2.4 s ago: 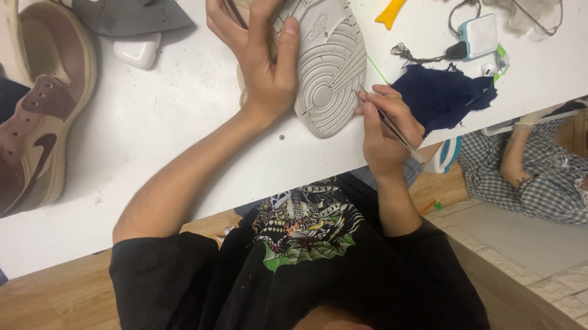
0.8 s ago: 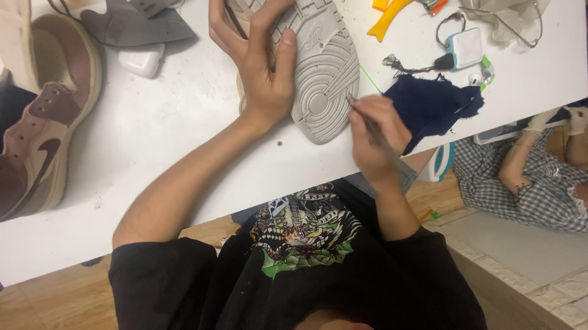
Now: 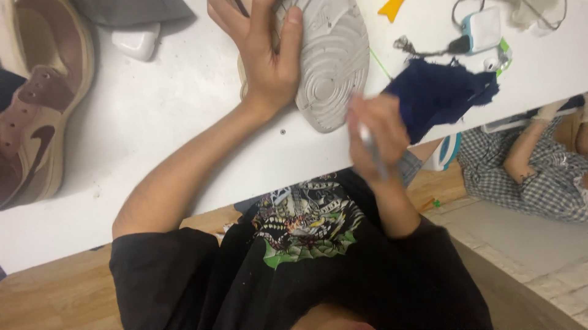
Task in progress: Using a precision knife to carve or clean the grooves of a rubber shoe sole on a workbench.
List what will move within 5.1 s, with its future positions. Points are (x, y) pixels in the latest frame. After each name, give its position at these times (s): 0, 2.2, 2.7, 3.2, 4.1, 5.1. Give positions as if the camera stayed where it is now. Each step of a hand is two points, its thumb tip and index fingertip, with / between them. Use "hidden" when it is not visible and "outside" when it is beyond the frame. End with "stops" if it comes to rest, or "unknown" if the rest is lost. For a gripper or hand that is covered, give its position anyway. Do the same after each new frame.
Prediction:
metal tweezers: (369, 142) (368, 149) (374, 160) (372, 160) (361, 162) (362, 165)
right hand: (346, 120)/(347, 119) (349, 134)/(359, 146) (358, 128)/(352, 137) (361, 129)/(355, 136) (348, 140)/(357, 153) (349, 139)/(356, 150)

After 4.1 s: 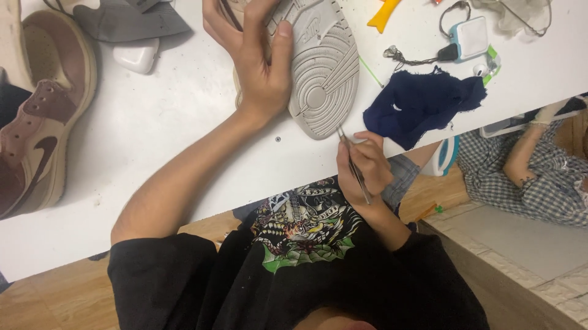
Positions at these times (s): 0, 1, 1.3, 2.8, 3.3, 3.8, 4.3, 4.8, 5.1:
metal tweezers: (354, 166) (354, 168) (344, 174) (360, 160) (357, 161) (363, 155) (368, 163) (364, 157) (366, 157)
right hand: (340, 145)/(349, 156) (341, 143)/(348, 154) (331, 149)/(339, 162) (349, 139)/(355, 146) (346, 137)/(345, 144) (351, 135)/(352, 141) (355, 137)/(354, 147) (353, 135)/(355, 142) (354, 133)/(348, 143)

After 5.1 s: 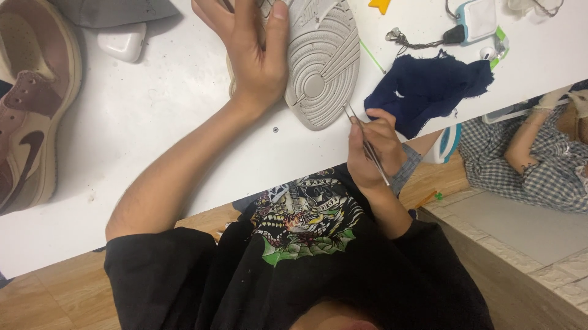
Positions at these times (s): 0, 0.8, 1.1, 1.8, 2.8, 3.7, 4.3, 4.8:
metal tweezers: (367, 146) (375, 140) (380, 135) (428, 130) (373, 169) (370, 149) (411, 129) (420, 122)
right hand: (355, 121)/(349, 131) (356, 122)/(366, 125) (356, 120)/(363, 124) (407, 108)/(416, 117) (351, 141)/(360, 134) (349, 131)/(360, 128) (379, 115)/(387, 116) (407, 105)/(408, 106)

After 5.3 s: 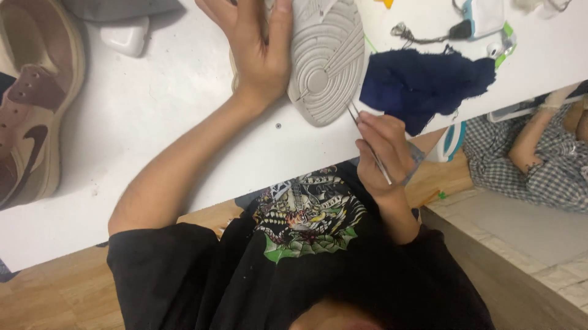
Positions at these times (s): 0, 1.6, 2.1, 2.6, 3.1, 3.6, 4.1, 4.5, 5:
metal tweezers: (369, 145) (338, 162) (363, 141) (373, 141) (361, 125) (349, 149) (325, 162) (315, 166) (323, 160)
right hand: (358, 139)/(359, 127) (326, 152)/(328, 143) (357, 132)/(347, 130) (366, 134)/(359, 120) (359, 110)/(350, 111) (339, 132)/(340, 129) (316, 147)/(319, 139) (304, 152)/(310, 145) (315, 144)/(316, 138)

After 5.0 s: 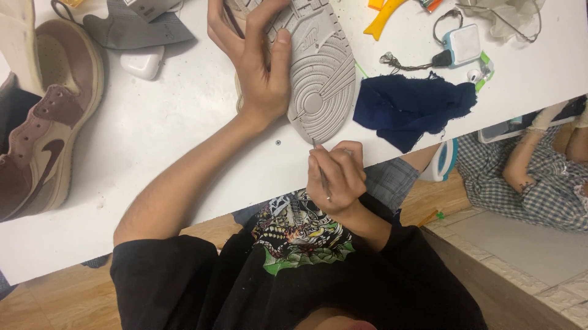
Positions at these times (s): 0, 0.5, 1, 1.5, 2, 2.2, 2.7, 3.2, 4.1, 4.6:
metal tweezers: (322, 171) (354, 159) (369, 141) (384, 120) (393, 108) (394, 105) (393, 113) (392, 88) (389, 116) (361, 130)
right hand: (314, 156)/(315, 151) (329, 147)/(331, 145) (345, 132)/(343, 131) (356, 117)/(354, 115) (366, 103)/(363, 107) (366, 99)/(363, 105) (370, 102)/(367, 104) (369, 86)/(360, 93) (359, 117)/(352, 114) (337, 128)/(328, 126)

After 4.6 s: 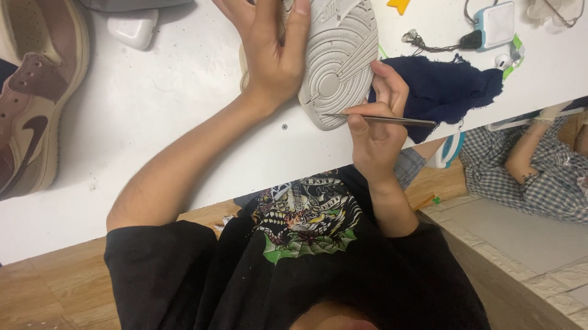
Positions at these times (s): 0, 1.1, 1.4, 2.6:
metal tweezers: (379, 119) (369, 144) (382, 124) (414, 64)
right hand: (353, 116)/(342, 113) (354, 128)/(345, 117) (360, 113)/(352, 110) (380, 71)/(374, 68)

